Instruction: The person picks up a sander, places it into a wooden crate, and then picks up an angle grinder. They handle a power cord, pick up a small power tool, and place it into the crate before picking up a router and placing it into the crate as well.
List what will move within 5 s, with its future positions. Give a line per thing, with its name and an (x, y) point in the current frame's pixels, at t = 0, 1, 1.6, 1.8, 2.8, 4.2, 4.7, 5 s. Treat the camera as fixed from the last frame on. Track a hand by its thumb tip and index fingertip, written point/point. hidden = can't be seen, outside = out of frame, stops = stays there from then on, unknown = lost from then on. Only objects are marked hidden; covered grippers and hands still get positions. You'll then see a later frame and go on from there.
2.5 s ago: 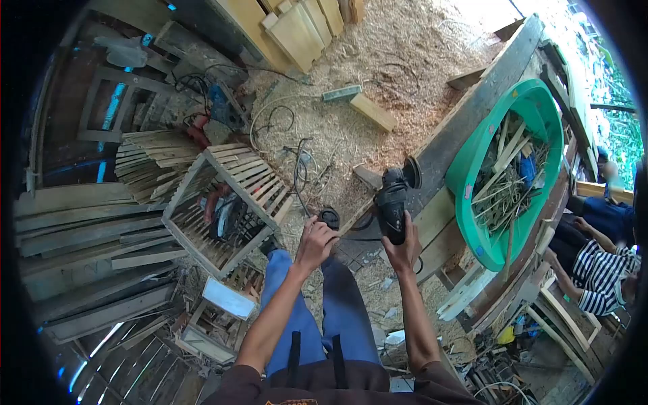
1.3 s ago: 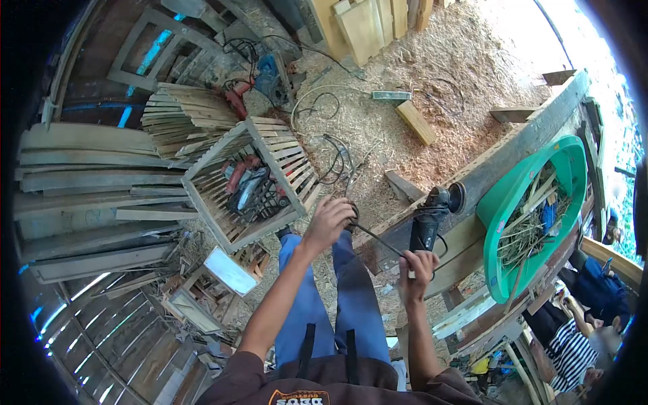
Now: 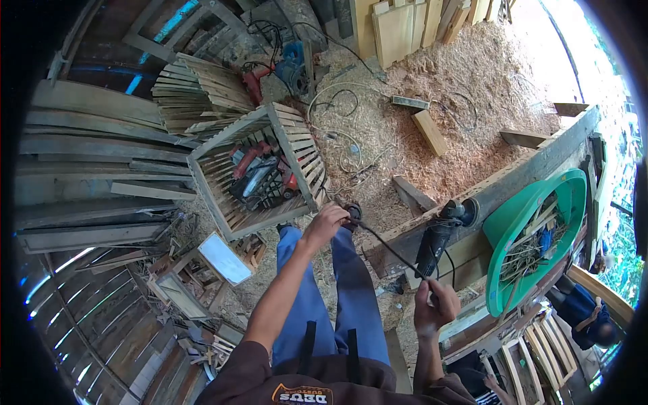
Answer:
black grinder power cord: (389, 248) (388, 252) (379, 290) (410, 295) (367, 295) (362, 221) (356, 210) (401, 284)
left hand: (347, 221)/(348, 211) (346, 234)/(347, 224) (352, 273)/(360, 266) (342, 261)/(347, 254) (352, 292)/(347, 276) (310, 204)/(292, 188) (318, 217)/(299, 188) (366, 237)/(350, 191)
right hand: (423, 284)/(427, 280) (425, 288)/(431, 282) (396, 305)/(398, 293) (474, 341)/(484, 331) (380, 327)/(385, 312) (324, 199)/(324, 194) (372, 238)/(374, 226) (463, 324)/(465, 314)

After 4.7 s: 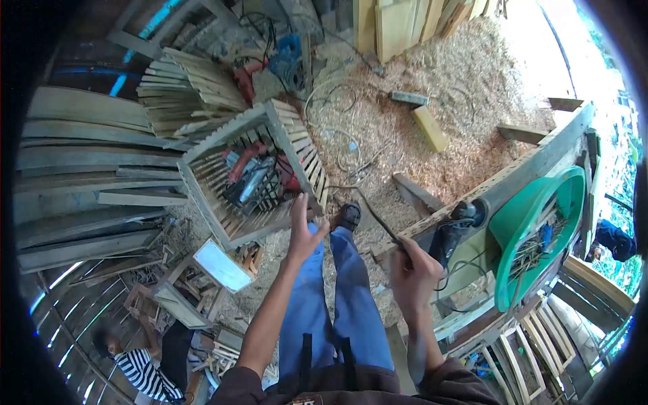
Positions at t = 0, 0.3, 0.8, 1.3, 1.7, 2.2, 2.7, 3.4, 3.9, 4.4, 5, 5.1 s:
black angle grinder with sanding disc: (453, 229) (453, 229) (453, 229) (453, 229) (453, 229) (453, 229) (453, 229) (453, 229) (457, 222) (429, 227) (214, 183) (216, 181)
black grinder power cord: (380, 221) (445, 298) outside (490, 373) outside (231, 382) (217, 280) (423, 234) (452, 221) (420, 228) (214, 192) (221, 189)
left hand: (327, 223)/(305, 193) (388, 247)/(371, 200) outside/(513, 402) (443, 402)/(457, 381) outside (146, 364)/(146, 355) (205, 297)/(204, 277) (386, 254)/(392, 238) (436, 228)/(446, 208) (394, 236)/(398, 216) (215, 212)/(208, 200) (214, 202)/(204, 190)
right hand: (398, 250)/(400, 237) (502, 336)/(506, 327) unknown

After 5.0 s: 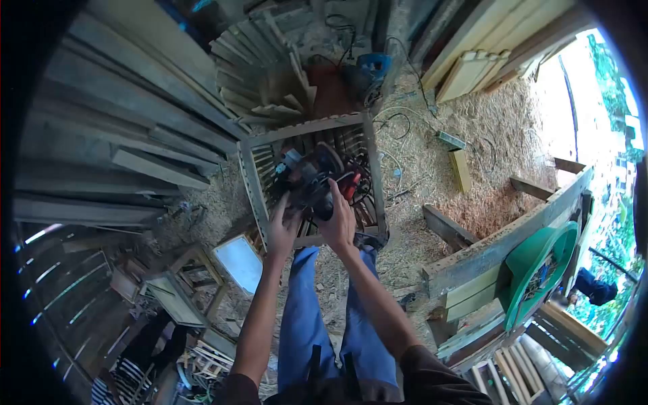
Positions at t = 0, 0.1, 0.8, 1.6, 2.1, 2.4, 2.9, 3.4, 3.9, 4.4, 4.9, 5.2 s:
black angle grinder with sanding disc: (316, 180) (310, 177) (334, 154) (323, 149) stops
black grinder power cord: (304, 189) (305, 187) (351, 173) (353, 175) (353, 175) (353, 175) hidden hidden hidden hidden hidden hidden
slatted wooden crate: (312, 182) (312, 182) (312, 182) (312, 182) (313, 183) (301, 180) (299, 173) (297, 180) stops
blue router: (370, 73) (370, 73) (370, 73) (370, 73) (370, 73) (370, 73) (370, 73) (370, 73) (370, 73) (365, 76) (365, 79) (374, 87)
left hand: (301, 211)/(292, 195) (295, 200)/(282, 183) (306, 202)/(307, 193) (289, 196)/(287, 182) (263, 192)/(258, 171) (252, 198)/(247, 179) (278, 185)/(272, 168) (397, 143)/(394, 134) (398, 94)/(393, 88) (379, 100)/(374, 95) (375, 103)/(370, 99) (373, 99)/(368, 95)
right hand: (318, 217)/(333, 179) (310, 206)/(330, 173) (327, 170)/(350, 150) (354, 201)/(361, 182) (371, 179)/(382, 155) (358, 169)/(362, 146) (363, 179)/(370, 160) (446, 160)/(451, 147) (422, 92)/(425, 79) (382, 64)/(387, 57) (380, 74)/(385, 63) (395, 82)/(401, 74)

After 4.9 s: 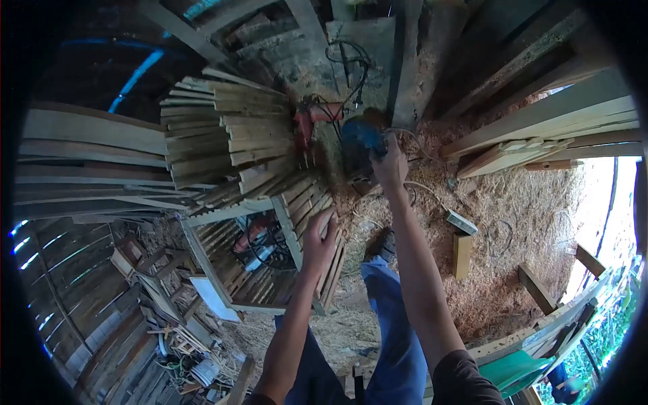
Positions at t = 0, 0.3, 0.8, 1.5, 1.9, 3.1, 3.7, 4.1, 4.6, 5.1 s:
blue router: (362, 144) (372, 158) (397, 168) (407, 174) stops
orange corded trimmer: (308, 122) (308, 122) (308, 122) (308, 122) (308, 122) (333, 138) hidden hidden hidden hidden
left hand: (334, 220)/(333, 210) (327, 224)/(326, 212) (321, 229)/(321, 216) (280, 232)/(276, 215) (293, 178)/(291, 159) (306, 186)/(275, 137) unknown
right hand: (371, 155)/(384, 137) (389, 173)/(402, 160) (412, 189)/(429, 177) (383, 252)/(396, 228) (346, 164)/(343, 145) (356, 180)/(378, 128) unknown

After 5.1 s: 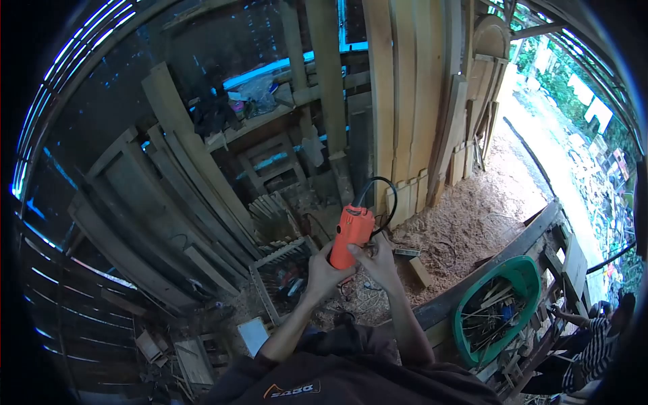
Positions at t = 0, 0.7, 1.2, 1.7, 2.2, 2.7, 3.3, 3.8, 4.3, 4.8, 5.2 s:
orange corded trimmer: (350, 237) (356, 251) (369, 263) (358, 274) (340, 283) (350, 285) (337, 281) (344, 279) (356, 274) (350, 275) (337, 278)
left hand: (357, 268)/(345, 242) (352, 285)/(341, 251) (357, 302)/(346, 264) (348, 304)/(340, 271) (343, 300)/(330, 271) (354, 303)/(335, 274) (343, 304)/(335, 271) (346, 299)/(333, 267) (355, 297)/(336, 266) (352, 297)/(333, 266) (343, 301)/(328, 270)
right hand: (351, 250)/(362, 224) (343, 249)/(376, 222) (349, 268)/(378, 245) (354, 269)/(376, 246) (345, 273)/(354, 250) (357, 275)/(367, 255) (327, 287)/(347, 258) (336, 286)/(349, 262) (352, 280)/(357, 265) (348, 278)/(356, 259) (364, 269)/(374, 251)

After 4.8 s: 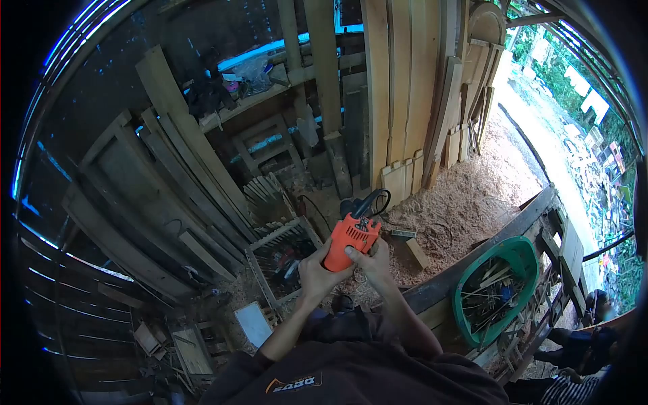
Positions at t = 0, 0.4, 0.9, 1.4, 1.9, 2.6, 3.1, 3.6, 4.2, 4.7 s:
orange corded trimmer: (350, 243) (337, 247) (306, 232) (316, 230) (324, 260) (297, 237) (337, 272) (269, 222) (255, 257) (206, 270)
left hand: (353, 267)/(332, 236) (343, 271)/(328, 240) (319, 241)/(310, 232) (315, 255)/(298, 234) (329, 275)/(340, 241) (306, 245)/(291, 221) (333, 289)/(337, 254) (279, 234)/(256, 205) (267, 275)/(247, 237) (242, 276)/(231, 248)
right hand: (348, 246)/(356, 228) (365, 236)/(374, 218) (335, 255)/(336, 236) (321, 265)/(330, 233) (340, 284)/(342, 245) (339, 256)/(327, 243) (337, 253)/(327, 234) (348, 253)/(346, 244) (293, 250)/(290, 244) (232, 277)/(221, 265)

